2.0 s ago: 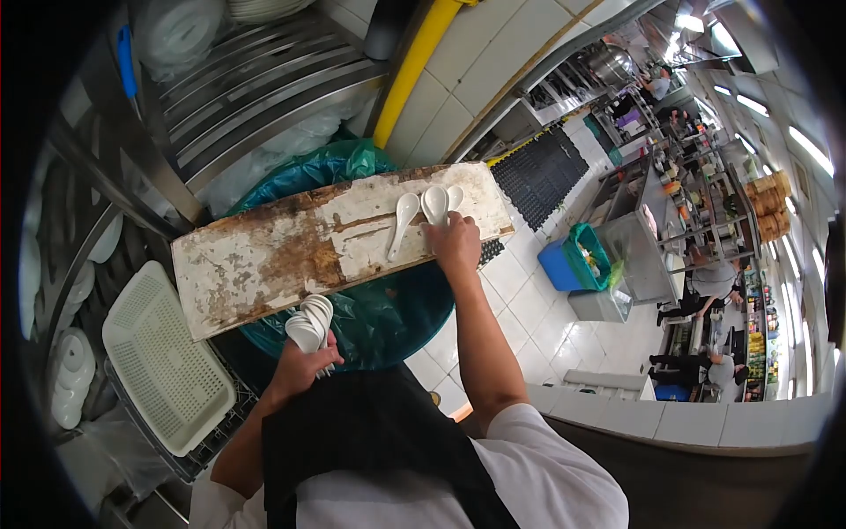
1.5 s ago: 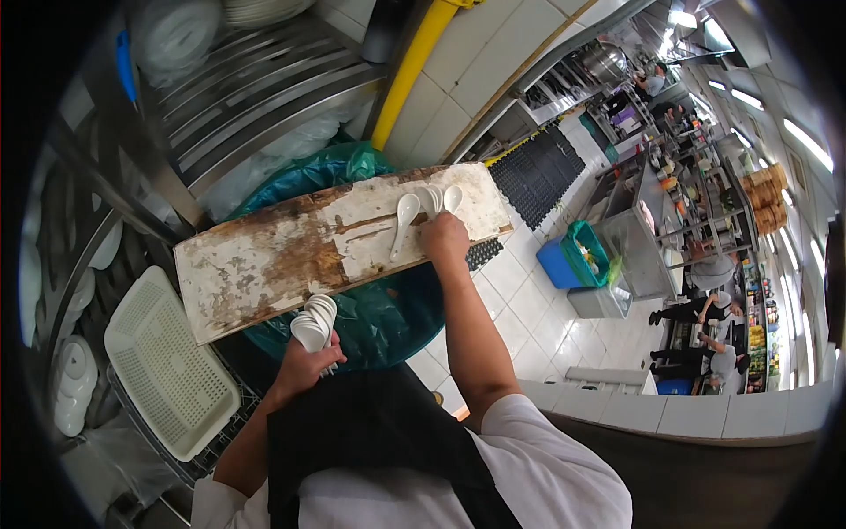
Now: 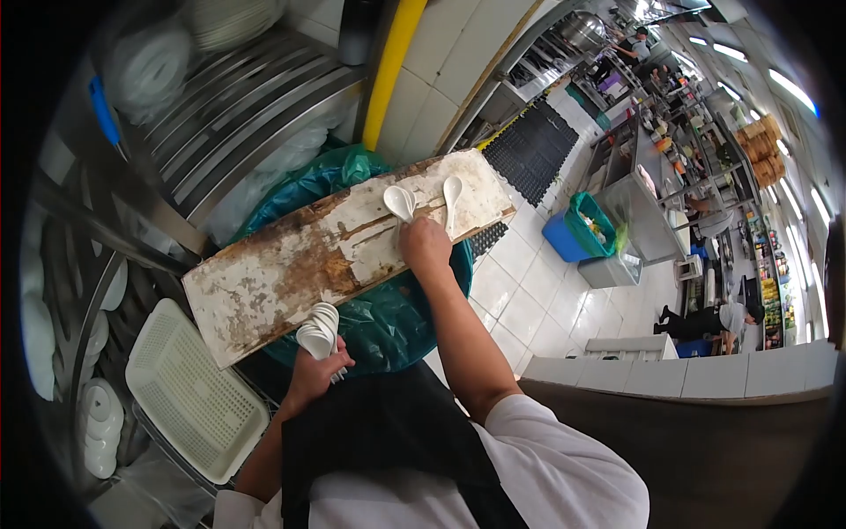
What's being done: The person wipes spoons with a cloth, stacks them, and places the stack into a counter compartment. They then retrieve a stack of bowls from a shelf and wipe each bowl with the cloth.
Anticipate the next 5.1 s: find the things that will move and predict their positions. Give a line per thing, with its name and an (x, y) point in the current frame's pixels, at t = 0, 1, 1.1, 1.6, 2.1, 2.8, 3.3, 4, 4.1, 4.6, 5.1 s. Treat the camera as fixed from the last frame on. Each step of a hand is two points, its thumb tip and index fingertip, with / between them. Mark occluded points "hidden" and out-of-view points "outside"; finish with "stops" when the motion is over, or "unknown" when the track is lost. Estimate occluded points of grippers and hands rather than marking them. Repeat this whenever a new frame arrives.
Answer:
stack of white soup spoons: (320, 333) (308, 334) (308, 334) (315, 326) (454, 343) (593, 416) (630, 403) (650, 433) (647, 441) (656, 478) (649, 491)
small bunch of white soup spoons: (400, 205) (454, 184) (455, 183) (442, 200) hidden hidden hidden hidden hidden hidden hidden
white soup spoon: (452, 197) (457, 181) (457, 180) hidden hidden hidden hidden hidden hidden hidden hidden
dark brown curtain: (687, 447) (687, 447) (687, 447) (687, 447) (687, 447) (687, 447) (687, 447) outside outside outside (636, 519)
left hand: (345, 353)/(342, 344) (333, 353)/(328, 345) (334, 354)/(329, 346) (337, 350)/(343, 339) (468, 372)/(470, 352) (590, 428)/(592, 413) (623, 417)/(621, 407) (650, 438)/(642, 447) (648, 446)/(639, 455) (656, 477)/(648, 489) (650, 490)/(642, 500)
right hand: (409, 223)/(417, 227) (446, 197)/(457, 201) (449, 194)/(462, 198) (438, 222)/(451, 223) (476, 354)/(489, 337) (585, 437)/(607, 416) (621, 427)/(633, 412) outside outside outside outside

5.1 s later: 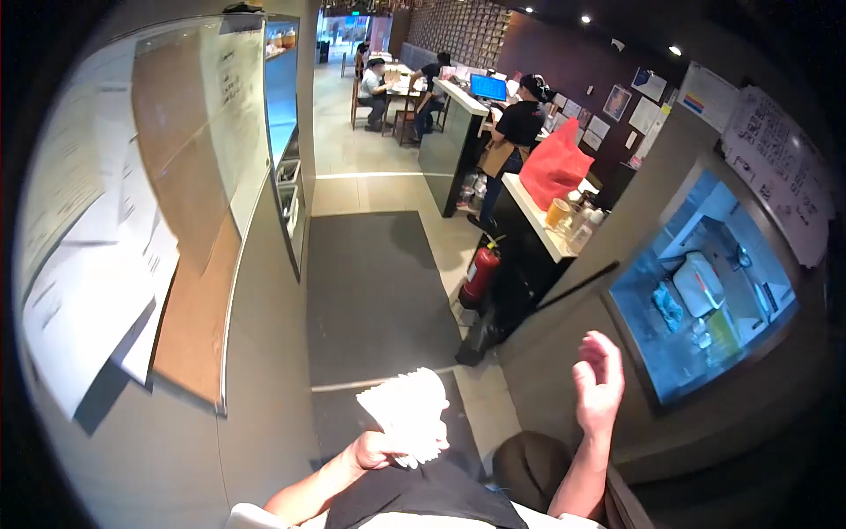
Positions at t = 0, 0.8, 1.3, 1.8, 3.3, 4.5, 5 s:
stack of white soup spoons: (407, 411) (397, 210) (386, 160) (381, 139) hidden hidden hidden
left hand: (412, 440)/(440, 403) (404, 234)/(408, 224) (393, 169)/(398, 171) (384, 142)/(391, 146) (253, 223)/(252, 230) (260, 236)/(261, 245) (264, 208)/(262, 220)
right hand: (572, 365)/(588, 334) (396, 209)/(403, 190) (388, 158)/(380, 148) (382, 134)/(375, 134) (372, 184)/(375, 189) (388, 194)/(390, 196) (381, 183)/(383, 187)

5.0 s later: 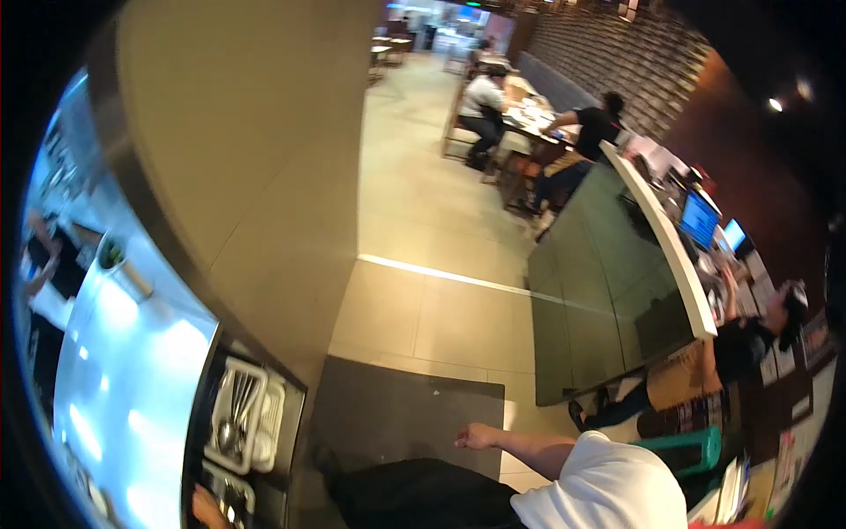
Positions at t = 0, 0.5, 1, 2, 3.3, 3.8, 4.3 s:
left hand: (197, 478)/(200, 491) outside outside outside unknown
right hand: (453, 442)/(456, 438) (474, 448)/(470, 449) (381, 514)/(391, 510) unknown

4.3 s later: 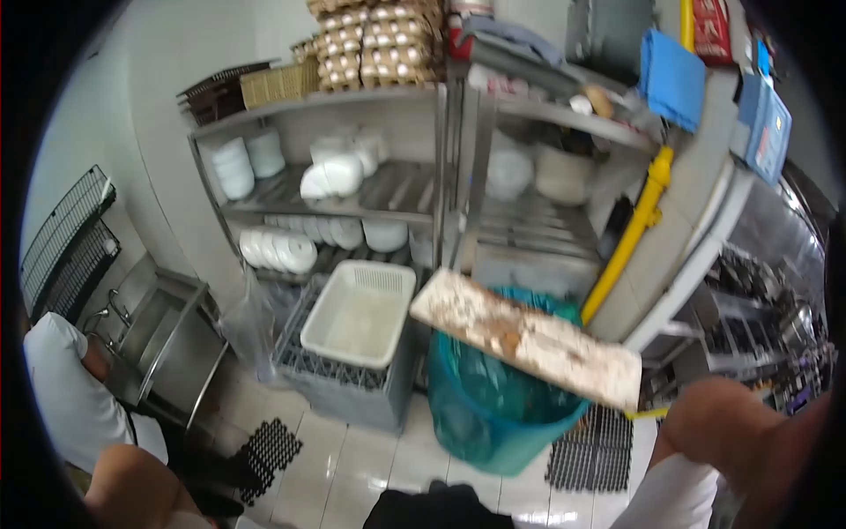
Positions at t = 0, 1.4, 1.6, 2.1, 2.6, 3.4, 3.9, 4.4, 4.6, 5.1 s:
white perforated plastic basket: (358, 313) (358, 313) (358, 313) (361, 308) (347, 307) (307, 283) (184, 178) (177, 62) (193, 68) (242, 61)

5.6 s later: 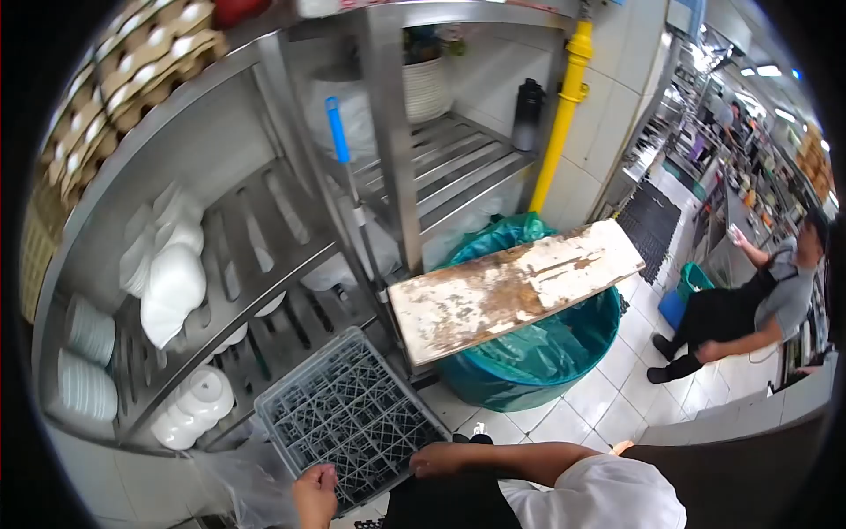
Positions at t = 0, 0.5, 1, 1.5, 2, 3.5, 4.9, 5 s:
stack of white square bowls: (172, 294) (172, 294) (175, 291) (185, 293) (183, 290) (265, 372) (496, 269) (499, 267)
left hand: (327, 467)/(328, 470) (280, 424)/(266, 419) (141, 322)/(146, 335) (143, 304)/(158, 313) (147, 308)/(156, 297) (231, 378)/(243, 360) (486, 255)/(476, 259) (469, 248)/(485, 255)
right hand: (420, 475)/(414, 465) (395, 429)/(389, 422) (205, 290)/(210, 275) (176, 245)/(186, 257) (180, 246)/(186, 257) (307, 312)/(293, 308) (538, 253)/(527, 259) (543, 241)/(526, 246)

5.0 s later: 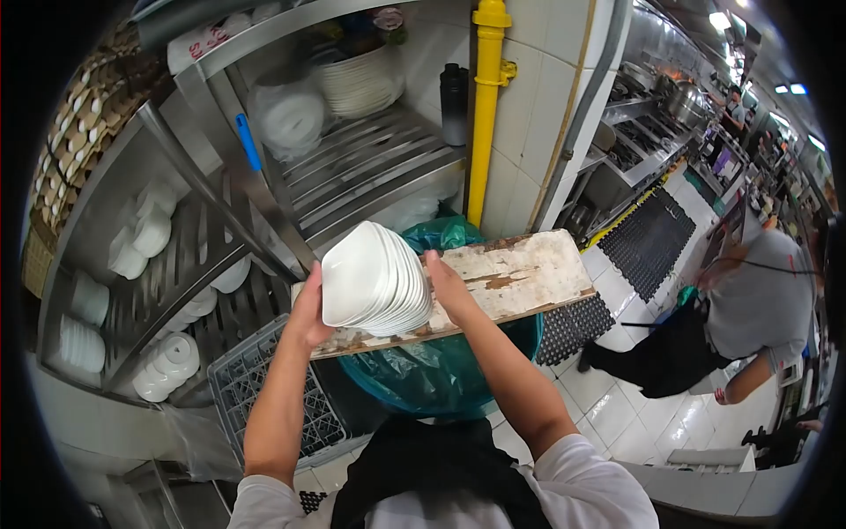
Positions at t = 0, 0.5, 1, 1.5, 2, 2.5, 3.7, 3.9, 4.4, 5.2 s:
gray cloth: hidden hidden outside outside (211, 124) (272, 368) (381, 271) (459, 245) (541, 339) (455, 360)
white square bowl: (354, 275) (371, 263) (379, 266) (370, 265) (370, 265) (370, 265) (354, 263) (351, 263) (367, 264) (481, 247)
left hand: (322, 263)/(353, 268) (315, 240)/(360, 246) (309, 239)/(325, 233) unknown
right hand: (426, 256)/(420, 258) (428, 260)/(408, 263) (443, 265)/(435, 259) (452, 308)/(447, 300) (461, 345)/(454, 342) (319, 397)/(313, 320) (379, 256)/(363, 235) (509, 223)/(484, 204) (583, 335)/(553, 300) (503, 309)/(482, 289)

